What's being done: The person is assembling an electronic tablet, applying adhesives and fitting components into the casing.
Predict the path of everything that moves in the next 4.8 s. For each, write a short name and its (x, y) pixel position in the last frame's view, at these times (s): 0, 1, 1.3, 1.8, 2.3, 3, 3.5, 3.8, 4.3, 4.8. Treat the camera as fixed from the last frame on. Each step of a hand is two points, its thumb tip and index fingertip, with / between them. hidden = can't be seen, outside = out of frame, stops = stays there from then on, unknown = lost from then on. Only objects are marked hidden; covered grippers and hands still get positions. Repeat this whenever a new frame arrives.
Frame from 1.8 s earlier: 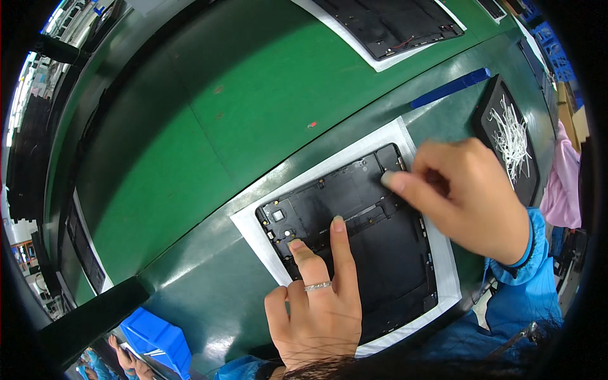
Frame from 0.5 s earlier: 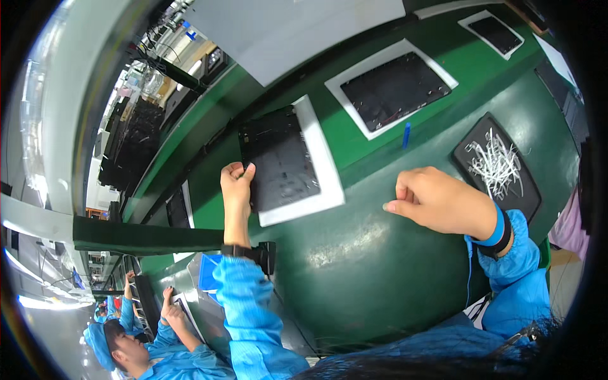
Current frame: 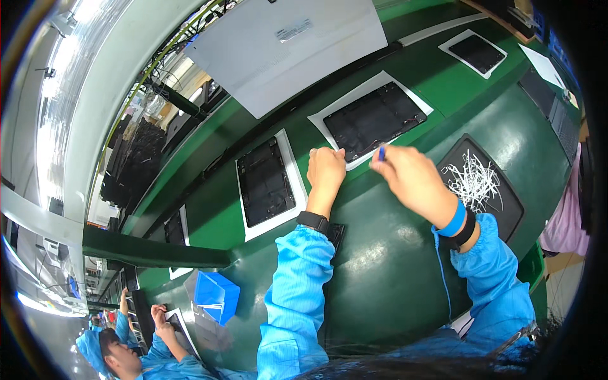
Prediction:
black tablet casing on white sheet: (374, 121) (359, 264) stops
blue plastic pry tool: (382, 154) (347, 206) (329, 209) (389, 245) (392, 174) (402, 231) (421, 292) (423, 302) (405, 129) (407, 126)
blue plastic parts bin: (216, 296) (216, 296) (216, 296) (216, 296) (216, 296) (216, 296) (216, 296) (216, 296) (216, 296) (233, 292)
left hand: (342, 151)/(331, 156) (395, 337)/(411, 326) (346, 273)/(336, 247) (365, 269)/(351, 239) (378, 262)/(369, 214) (376, 262)/(368, 212) (377, 264)/(366, 214) (376, 271)/(364, 224) (237, 291)/(214, 283) (240, 303)/(229, 298)
right hand: (376, 167)/(382, 166) (343, 214)/(340, 212) (326, 217)/(328, 214) (393, 237)/(392, 240) (384, 181)/(386, 179) (397, 245)/(398, 241) (413, 300)/(408, 296) (415, 312)/(411, 311) (396, 140)/(395, 139) (393, 139)/(392, 137)

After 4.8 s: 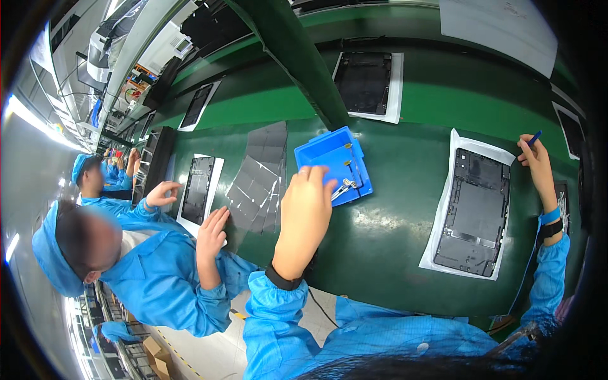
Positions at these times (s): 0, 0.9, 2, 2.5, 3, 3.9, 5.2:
thin flex cable with gold connector: hidden (419, 166) (482, 198) (482, 202) (526, 215) (516, 213) (515, 229)
blue plastic parts bin: (333, 166) (325, 176) stops
left hand: (333, 183)/(322, 172) (418, 173)/(413, 166) (471, 209)/(479, 193) (476, 211)/(483, 193) (489, 205)/(487, 189) (517, 220)/(521, 207) (511, 229)/(509, 221)
right hand: (523, 141)/(520, 140) (493, 196)/(494, 183) (486, 206)/(482, 200) (486, 210)/(482, 207) (541, 212)/(535, 214) (549, 229)/(543, 231) (515, 244)/(521, 239)

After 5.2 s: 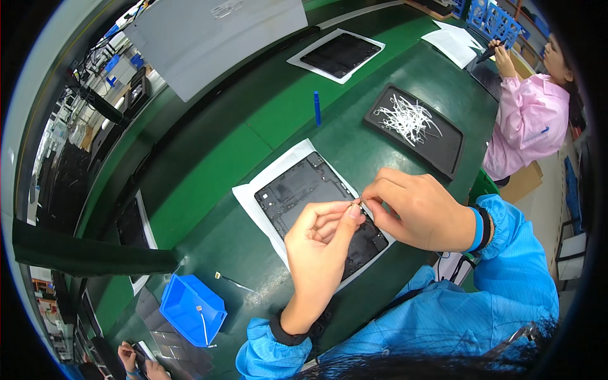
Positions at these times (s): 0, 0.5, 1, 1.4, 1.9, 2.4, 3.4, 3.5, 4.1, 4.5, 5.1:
thin flex cable with gold connector: (359, 202) (330, 226) (337, 250) (284, 204) (289, 203) (302, 194) (298, 200) (298, 200) (313, 209) stops
left hand: (353, 210)/(346, 203) (314, 242)/(310, 234) (322, 275)/(326, 262) (296, 256)/(281, 235) (306, 246)/(286, 221) (298, 246)/(283, 221) (289, 228)/(274, 210) (290, 230)/(276, 210) (314, 249)/(296, 225) (312, 254)/(295, 229) (309, 246)/(293, 218)
right hand: (374, 211)/(374, 201) (435, 129)/(439, 129) (347, 257)/(347, 246) (280, 203)/(291, 204) (289, 203)/(300, 203) (326, 185)/(336, 178) (310, 188)/(322, 188) (313, 189)/(325, 188) (324, 190)/(332, 185) (325, 192)/(332, 187) (323, 177)/(338, 172)

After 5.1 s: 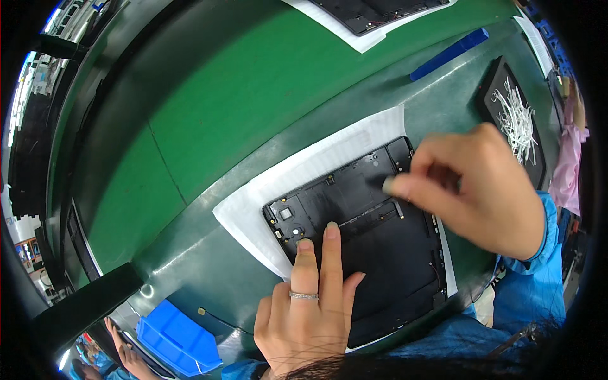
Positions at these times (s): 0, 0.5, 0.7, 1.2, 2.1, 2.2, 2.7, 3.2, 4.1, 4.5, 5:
black tablet casing on white sheet: (361, 242) (361, 242) (361, 242) (366, 248) (170, 105) (156, 107) (128, 151) stops
black tablet casing on white sheet: (375, 8) (375, 8) (375, 8) (375, 8) (375, 8) (375, 8) outside (309, 9) (360, 245) stops
blue plastic pry tool: (448, 54) (448, 54) (448, 54) (448, 54) (448, 54) (448, 54) (448, 54) (448, 54) (359, 187) (350, 229) (426, 346)
thin flex cable with gold connector: (361, 215) (360, 214) (358, 216) (344, 208) hidden hidden hidden hidden hidden hidden hidden
left hand: (343, 278)/(328, 236) (345, 276)/(328, 234) (340, 277)/(326, 235) (320, 297)/(284, 303) (135, 142)/(116, 151) (158, 111)/(138, 117) (266, 51)/(240, 69) (264, 58)/(238, 70) (391, 321)/(394, 301) (338, 275)/(322, 244) (330, 280)/(324, 246)
right hand: (404, 186)/(433, 187) (400, 197)/(440, 189) (408, 205)/(442, 188) (423, 212)/(453, 198) unknown

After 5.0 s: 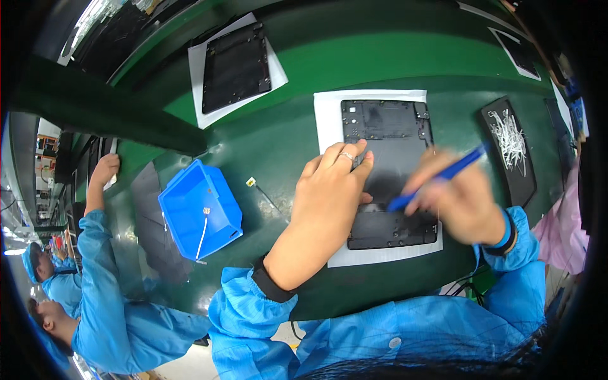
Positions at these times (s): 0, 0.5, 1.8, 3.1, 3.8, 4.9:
blue plastic pry tool: (439, 177) (437, 97) (456, 195) (461, 80) (453, 68) (453, 68)
thin flex cable with gold connector: (269, 199) (269, 199) (269, 199) (269, 199) (299, 187) (407, 163)
left hand: (361, 194)/(369, 157) (383, 206)/(394, 150) (381, 206)/(394, 151) (351, 202)/(348, 166) (295, 192)/(297, 167) (378, 150)/(372, 134)
right hand: (420, 192)/(408, 183) (426, 108)/(432, 105) (439, 204)/(441, 198) (449, 85)/(447, 84) (437, 114)/(437, 94) (399, 149)/(394, 144)

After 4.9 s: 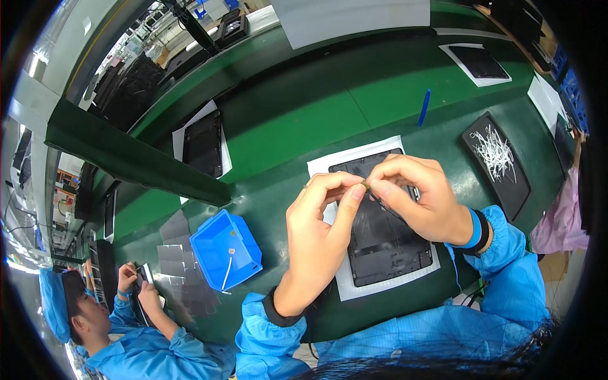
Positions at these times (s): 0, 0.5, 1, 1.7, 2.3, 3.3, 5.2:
thin flex cable with gold connector: (378, 199) (366, 183) (352, 197) (353, 192) (367, 190) (378, 204) (369, 184)
left hand: (361, 192)/(354, 180) (360, 188)/(361, 164) (342, 180)/(344, 165) (362, 193)/(356, 184) (369, 196)/(364, 188) (367, 216)/(366, 205) (357, 221)/(354, 193)
right hand: (375, 189)/(372, 185) (375, 185)/(376, 183) (485, 141)/(486, 144) (392, 207)/(401, 203) (400, 191)/(404, 187) (390, 194)/(390, 203) (389, 180)/(399, 184)

